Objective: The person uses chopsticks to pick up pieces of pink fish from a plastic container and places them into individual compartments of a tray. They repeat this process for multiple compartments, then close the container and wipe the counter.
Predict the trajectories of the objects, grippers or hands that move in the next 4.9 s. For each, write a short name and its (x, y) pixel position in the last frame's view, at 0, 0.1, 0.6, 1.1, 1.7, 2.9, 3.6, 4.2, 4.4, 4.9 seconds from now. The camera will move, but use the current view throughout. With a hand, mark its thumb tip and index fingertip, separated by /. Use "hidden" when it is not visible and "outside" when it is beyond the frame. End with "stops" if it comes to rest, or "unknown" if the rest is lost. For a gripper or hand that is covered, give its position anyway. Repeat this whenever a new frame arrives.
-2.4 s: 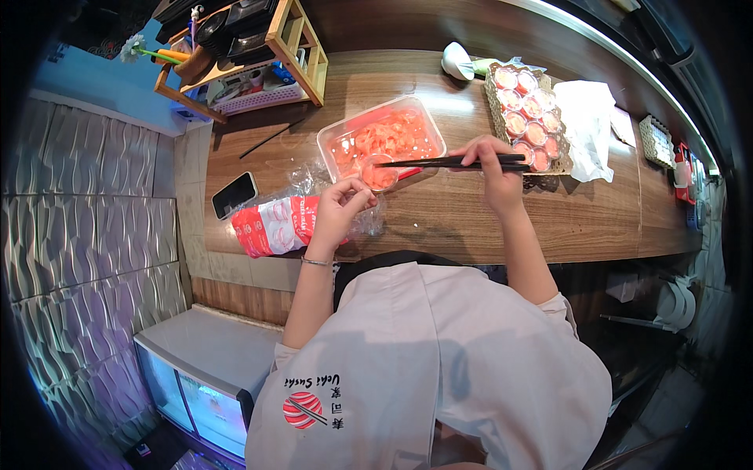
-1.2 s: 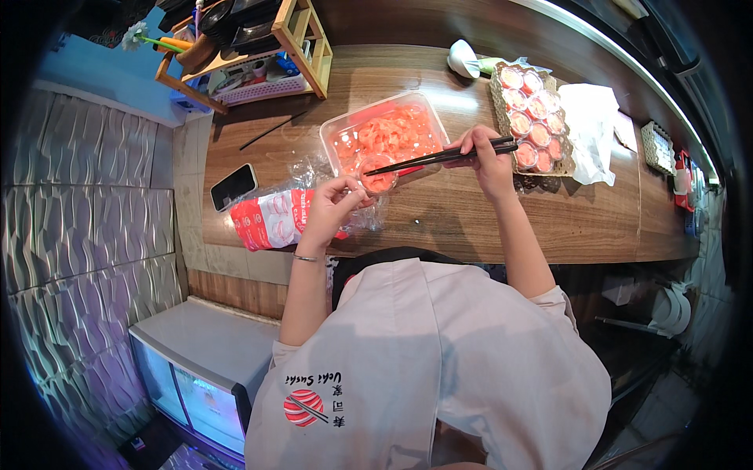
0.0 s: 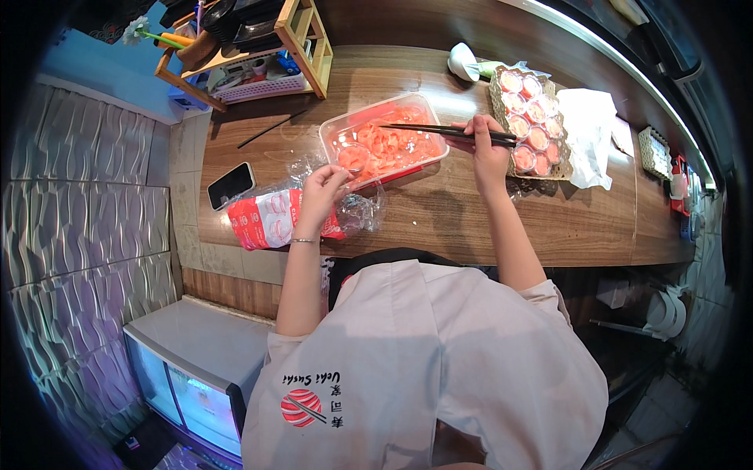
pair of black chopsticks: (449, 132) (442, 138) (460, 145) (465, 149) (465, 151) (479, 191) (474, 173) (497, 177) (498, 179) (573, 195)
small clear lidded cup: (356, 163) (361, 156) (368, 153) (372, 157) (378, 163) (437, 162) (434, 164) (464, 159) (470, 164) (558, 174)
left hand: (344, 171)/(348, 177) (353, 168)/(356, 174) (358, 168)/(359, 174) (363, 171)/(364, 176) (363, 178)/(362, 182) (383, 148)/(394, 132) (429, 145)/(436, 140) (459, 143)/(464, 141) (464, 151)/(470, 146) (426, 159)/(430, 155)
right hand: (477, 118)/(467, 132) (474, 121)/(461, 136) (494, 126)/(479, 141) (491, 129)/(480, 145) (499, 126)/(485, 144) (453, 157)/(445, 171) (448, 168)/(449, 150) (476, 166)/(478, 151) (483, 170)/(483, 159) (562, 183)/(562, 184)

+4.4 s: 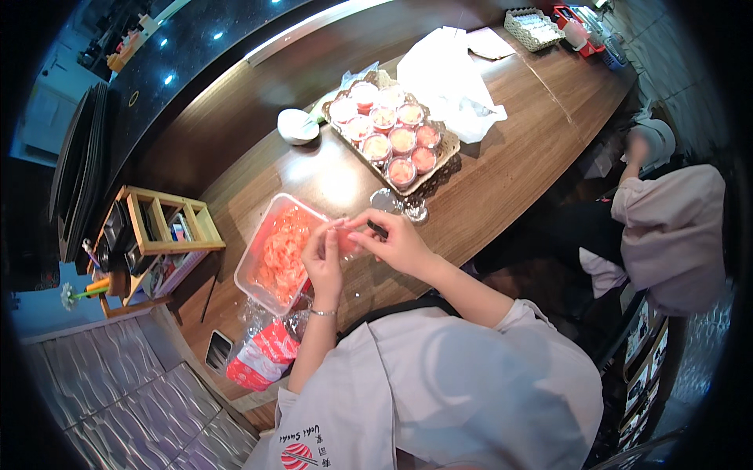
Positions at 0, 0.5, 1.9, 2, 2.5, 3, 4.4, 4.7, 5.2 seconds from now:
pair of black chopsticks: (378, 230) (473, 158) (425, 207) (411, 220) (375, 252) (312, 235) (307, 224) (300, 234) (307, 223)
small clear lidded cup: (345, 240) (443, 156) (431, 135) stops
small clear lidded cup: (414, 209) (414, 209) (407, 212) (400, 241) (318, 314) (245, 341) (257, 439) (229, 436) (234, 333)
left hand: (333, 232)/(337, 219) (319, 250)/(322, 241) (329, 278)/(331, 270) (353, 288)/(350, 274) (340, 312)/(314, 281) (247, 363)/(228, 348) outside outside (272, 310)/(244, 301)
right hand: (358, 236)/(353, 225) (456, 156)/(457, 156) (416, 210)/(425, 200) (402, 231)/(406, 224) (359, 257)/(355, 253) (307, 238)/(308, 232) (304, 208)/(303, 219) (297, 224)/(298, 231) (307, 201)/(310, 216)

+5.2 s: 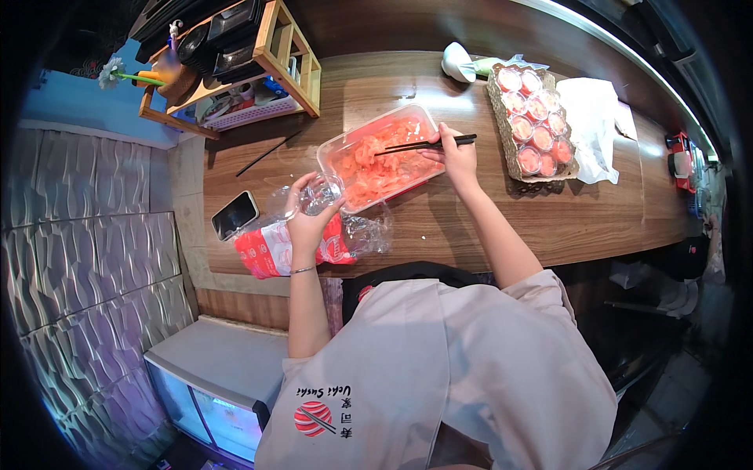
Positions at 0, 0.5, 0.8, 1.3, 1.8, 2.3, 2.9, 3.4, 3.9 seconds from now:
pair of black chopsticks: (427, 145) (451, 150) (460, 144) (457, 148) (452, 170) (424, 196) (410, 204) (454, 160) (423, 172)
small clear lidded cup: (319, 195) (341, 170) (348, 166) (375, 158) (373, 158) (366, 159) (350, 165) (322, 177) (323, 178)
left hand: (343, 201)/(317, 176) (358, 180)/(334, 160) (378, 175)/(355, 155) (406, 168)/(380, 142) (404, 165)/(375, 143) (393, 163)/(368, 142) (376, 169)/(351, 149) (339, 182)/(311, 169) (339, 186)/(311, 170)
right hand: (442, 126)/(434, 141) (476, 131)/(464, 146) (493, 129)/(478, 142) (492, 132)/(478, 145) (467, 160)/(458, 172) (427, 217)/(426, 209) (413, 227)/(412, 218) (461, 150)/(453, 156) (420, 159)/(422, 173)

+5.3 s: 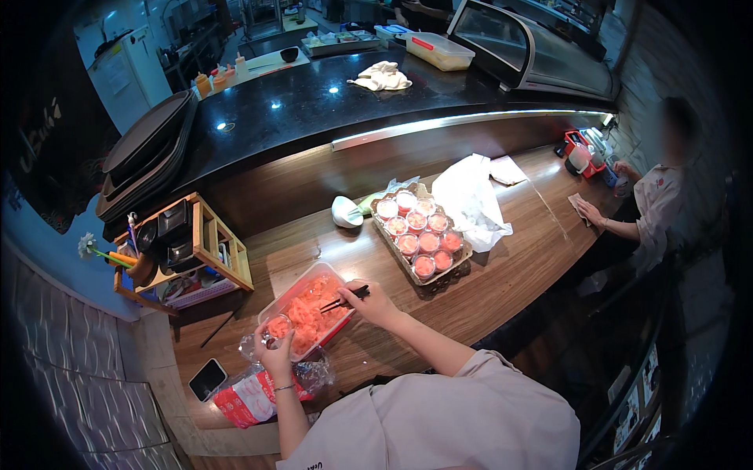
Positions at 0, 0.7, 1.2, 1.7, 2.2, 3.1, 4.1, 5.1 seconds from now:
pair of black chopsticks: (345, 298) (347, 301) (351, 296) (357, 281) (355, 295) (359, 312) (353, 331) (409, 346)
small clear lidded cup: (278, 327) (276, 324) (278, 322) (285, 317) (298, 314) (302, 327) (288, 330) (379, 375)
left hand: (292, 332)/(268, 322) (290, 328)/(265, 317) (291, 329)/(269, 319) (299, 321)/(275, 310) (316, 318)/(294, 302) (320, 335)/(298, 311) (294, 349)/(283, 311) (361, 377)/(391, 357)
right hand: (342, 291)/(342, 297) (343, 293)/(343, 300) (350, 286)/(351, 295) (370, 261)/(363, 279) (367, 277)/(362, 288) (384, 292)/(378, 306) (398, 319)/(382, 331) (387, 356)/(386, 350)

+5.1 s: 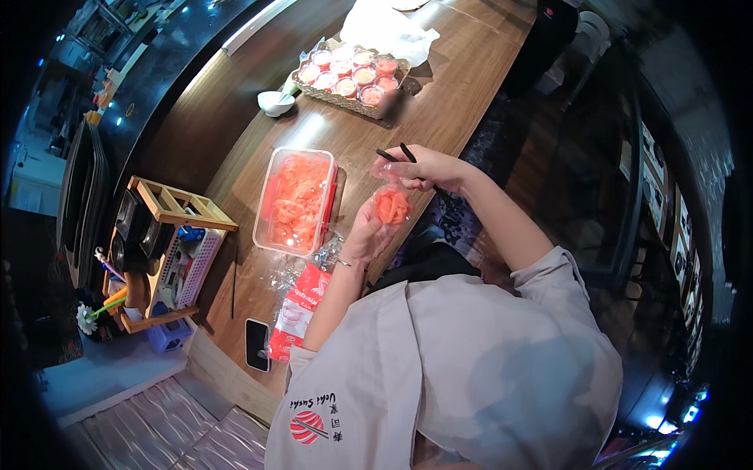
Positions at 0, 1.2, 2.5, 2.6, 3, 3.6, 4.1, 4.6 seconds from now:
pair of black chopsticks: (400, 156) (440, 70) (400, 52) (398, 53) (412, 35) (284, 186) (247, 210) (247, 210)
clear plastic container of pink slices: (296, 201) (296, 201) (296, 201) (296, 201) (296, 201) (296, 201) (293, 205) (277, 216)
pink container lid with red clips: (335, 194) (335, 194) (335, 194) (335, 194) (335, 194) (335, 194) (335, 194) (327, 169)
small clear lidded cup: (392, 207) (403, 100) (386, 89) (383, 88) (387, 82) stops
left hand: (374, 217)/(392, 186) (392, 98)/(390, 91) (371, 110)/(364, 109) (368, 122)/(362, 123) (323, 211)/(318, 211) (284, 263)/(281, 270) (277, 245)/(276, 254) (247, 257)/(256, 265)
right hand: (385, 176)/(382, 178) (407, 96)/(397, 92) (387, 77)/(387, 72) (384, 79)/(384, 70) (396, 53)/(390, 57) (296, 188)/(293, 183) (308, 176)/(302, 170) (336, 163)/(336, 156)

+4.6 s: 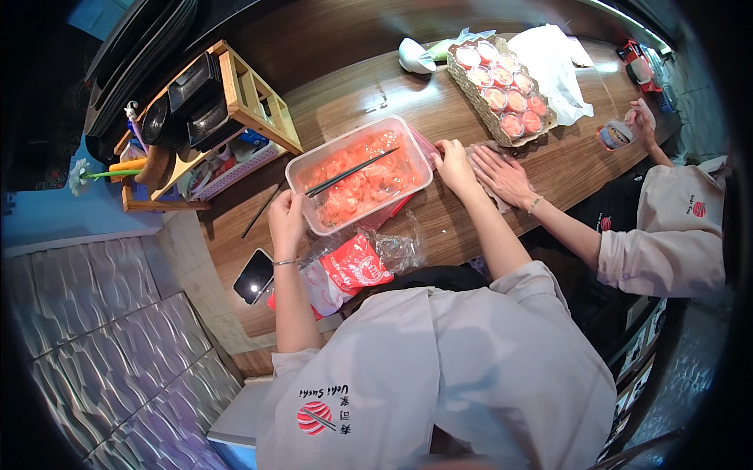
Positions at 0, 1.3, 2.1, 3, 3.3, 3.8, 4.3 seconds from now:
clear plastic container of pink slices: (359, 175) (388, 163) (380, 163) (385, 164) (381, 162) (388, 164) (376, 156)
pink container lid with red clips: (424, 153) (374, 146) (381, 156) (387, 158) (384, 155) (390, 159) (379, 152)
left hand: (299, 193)/(303, 205) (323, 177)/(330, 182) (326, 167)/(311, 150) (364, 144)/(353, 122) (363, 146)/(352, 122) (371, 143)/(355, 118) (370, 135)/(346, 125)
right hand: (435, 153)/(439, 146) (362, 211)/(359, 206) (361, 213)/(368, 209) (411, 176)/(411, 180) (409, 177)/(410, 178) (410, 183)/(411, 179) (421, 165)/(429, 163)

